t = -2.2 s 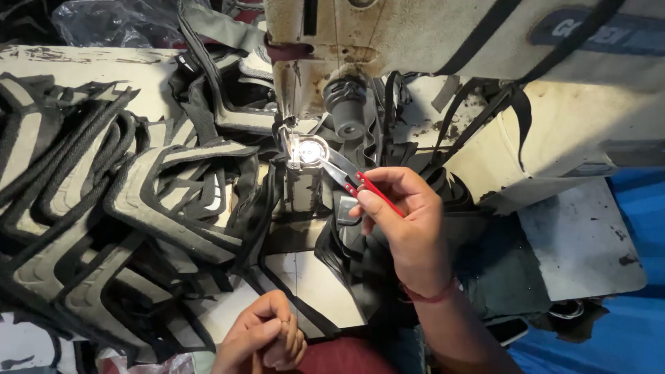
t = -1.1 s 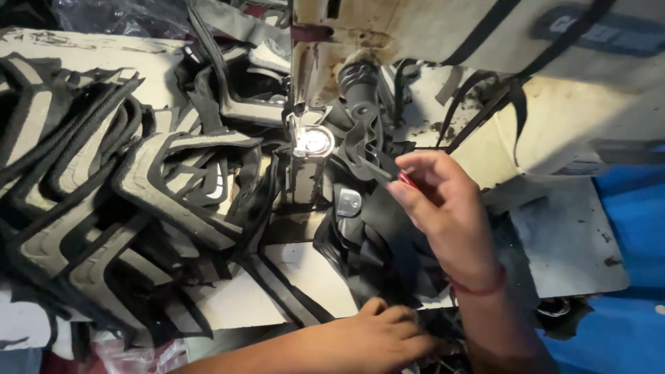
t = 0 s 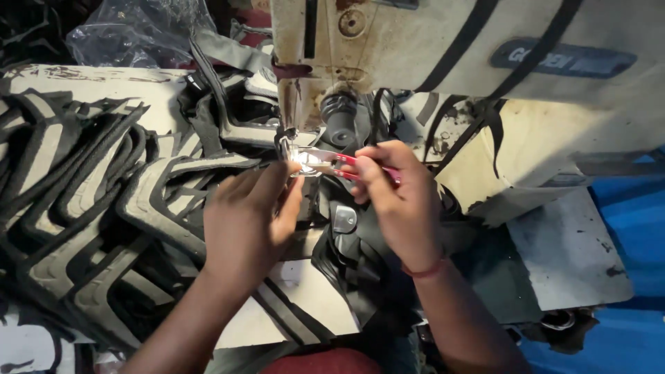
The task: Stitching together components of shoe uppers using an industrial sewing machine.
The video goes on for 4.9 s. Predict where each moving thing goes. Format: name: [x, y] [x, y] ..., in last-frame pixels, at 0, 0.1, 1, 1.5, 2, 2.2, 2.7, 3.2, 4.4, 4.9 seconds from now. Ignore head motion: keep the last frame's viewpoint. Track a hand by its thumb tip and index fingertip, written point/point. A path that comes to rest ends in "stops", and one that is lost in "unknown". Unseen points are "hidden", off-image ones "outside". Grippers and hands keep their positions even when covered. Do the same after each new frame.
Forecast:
red thread snips: [341, 165] [338, 163] [380, 189] [361, 198] [366, 211] [373, 216] [376, 219] [442, 212] [335, 252] [328, 157]
small metal bobbin: [308, 161] [308, 161] [289, 154] [14, 229] hidden hidden hidden hidden hidden hidden
metal bobbin with thread: hidden hidden hidden hidden hidden hidden hidden hidden [320, 246] [301, 166]
left hand: [298, 176]/[298, 166] [298, 169]/[299, 162] [287, 171]/[269, 164] [3, 242]/[25, 217] [272, 209]/[261, 190] [285, 196]/[282, 194] [284, 195]/[283, 187] [385, 373]/[395, 333] [311, 252]/[311, 247] [303, 245]/[309, 252]
right hand: [361, 159]/[358, 158] [352, 157]/[350, 156] [403, 195]/[401, 184] [378, 209]/[380, 196] [363, 224]/[356, 193] [368, 226]/[363, 203] [373, 232]/[368, 206] [440, 217]/[439, 194] [329, 259]/[330, 243] [304, 161]/[318, 149]

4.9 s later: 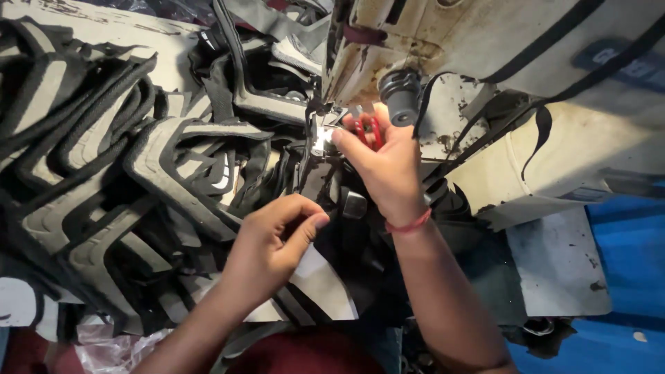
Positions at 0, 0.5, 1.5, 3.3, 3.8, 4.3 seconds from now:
red thread snips: [367, 129] [357, 173] [370, 287] [531, 254] stops
left hand: [322, 220]/[327, 228] [343, 247]/[345, 247] [348, 300]/[350, 297] [314, 165]/[312, 163] [303, 145]/[305, 146] [302, 161]/[305, 156]
right hand: [330, 132]/[346, 121] [349, 188]/[348, 196] [379, 271]/[362, 298] unknown

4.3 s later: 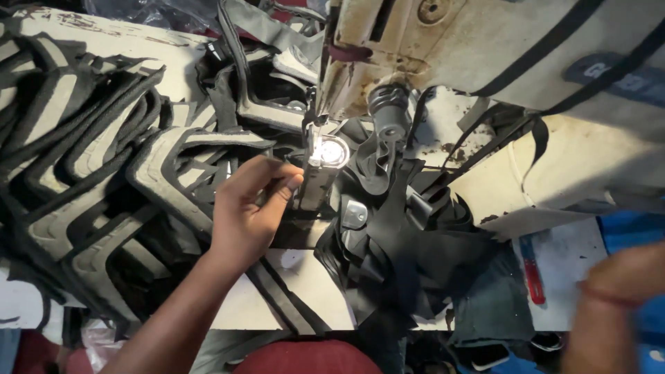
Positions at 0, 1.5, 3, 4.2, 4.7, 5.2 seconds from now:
metal bobbin cover plate: [354, 214] [344, 223] [319, 161] stops
grey and black L-shaped shoe piece: [266, 283] [266, 287] [267, 227] [306, 171] [312, 178] [303, 188]
left hand: [296, 182]/[300, 177] [272, 225]/[261, 189] [259, 193]/[274, 184] [285, 144]/[293, 120] [298, 160]/[293, 136] [291, 173]/[296, 170]
right hand: [661, 256]/[648, 237] [344, 239]/[351, 214] [302, 245]/[291, 237] [332, 178]/[326, 186] [326, 189]/[316, 206] [315, 181]/[310, 211]

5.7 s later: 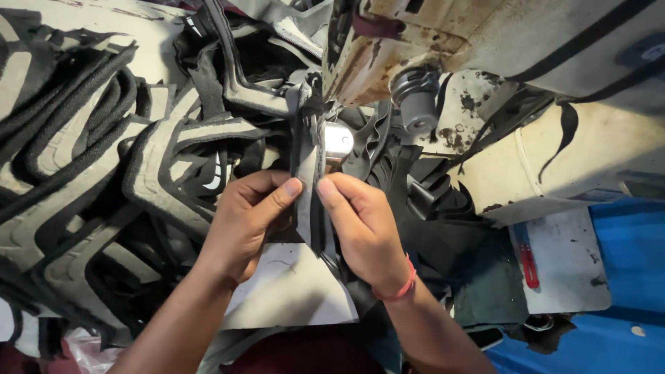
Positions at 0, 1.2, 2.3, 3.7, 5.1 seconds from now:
grey and black L-shaped shoe piece: [308, 161] [306, 160] [310, 68] stops
grey and black L-shaped shoe piece: [148, 184] [148, 184] [148, 184] [105, 186] [242, 295]
black lining strip: hidden hidden [388, 234] [312, 344] [234, 170]
left hand: [299, 187]/[303, 191] [290, 211]/[300, 216] [324, 301]/[329, 289] [310, 361]/[306, 367] [227, 193]/[252, 180]
right hand: [322, 186]/[316, 219] [315, 250]/[309, 259] [386, 236]/[394, 224] [218, 218]/[207, 184] [297, 300]/[294, 312]

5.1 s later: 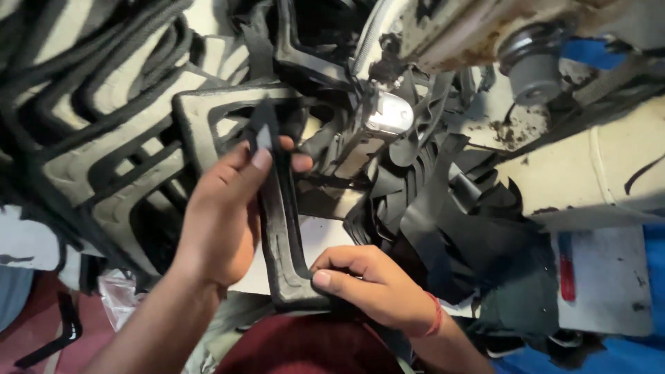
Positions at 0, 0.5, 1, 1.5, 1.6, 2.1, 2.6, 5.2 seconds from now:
grey and black L-shaped shoe piece: [287, 270] [339, 257] [343, 248] [342, 216] [340, 208] [360, 125] [351, 112] [369, 9]
black lining strip: [267, 130] [353, 146] hidden hidden hidden hidden hidden hidden
left hand: [259, 154]/[285, 143] [343, 164]/[345, 123] [350, 136]/[343, 108] [346, 150]/[345, 130] [344, 139]/[346, 130] [343, 141]/[336, 135] [327, 169]/[330, 159] [360, 276]/[368, 260]
right hand: [322, 277]/[317, 288] [355, 291]/[350, 298] [356, 277]/[349, 283] [360, 240]/[349, 246] [365, 229]/[352, 235] [384, 141]/[373, 153] [364, 143]/[349, 154] [428, 220]/[435, 207]

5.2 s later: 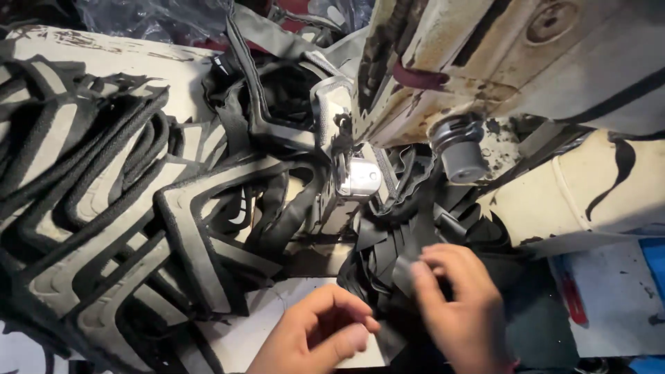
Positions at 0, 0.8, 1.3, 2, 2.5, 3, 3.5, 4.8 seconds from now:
grey and black L-shaped shoe piece: [178, 199] [165, 195] [285, 279] [259, 258] [270, 250] [317, 300] [347, 274] [346, 183]
black lining strip: [407, 274] [369, 295] [341, 309] [317, 296] [291, 292] [302, 190] [354, 206] hidden
left hand: [360, 338]/[366, 320] [317, 348]/[330, 334] [278, 262]/[311, 255] [267, 277]/[279, 259] [275, 276]/[255, 221] [301, 218]/[301, 211] [341, 214]/[332, 189] [335, 198]/[330, 181]
right hand: [419, 272]/[423, 258] [219, 259]/[213, 221] [355, 314]/[331, 300] [348, 310]/[324, 291] [303, 292]/[293, 274] [346, 338]/[348, 351] [377, 357]/[387, 369] [369, 200]/[358, 211]

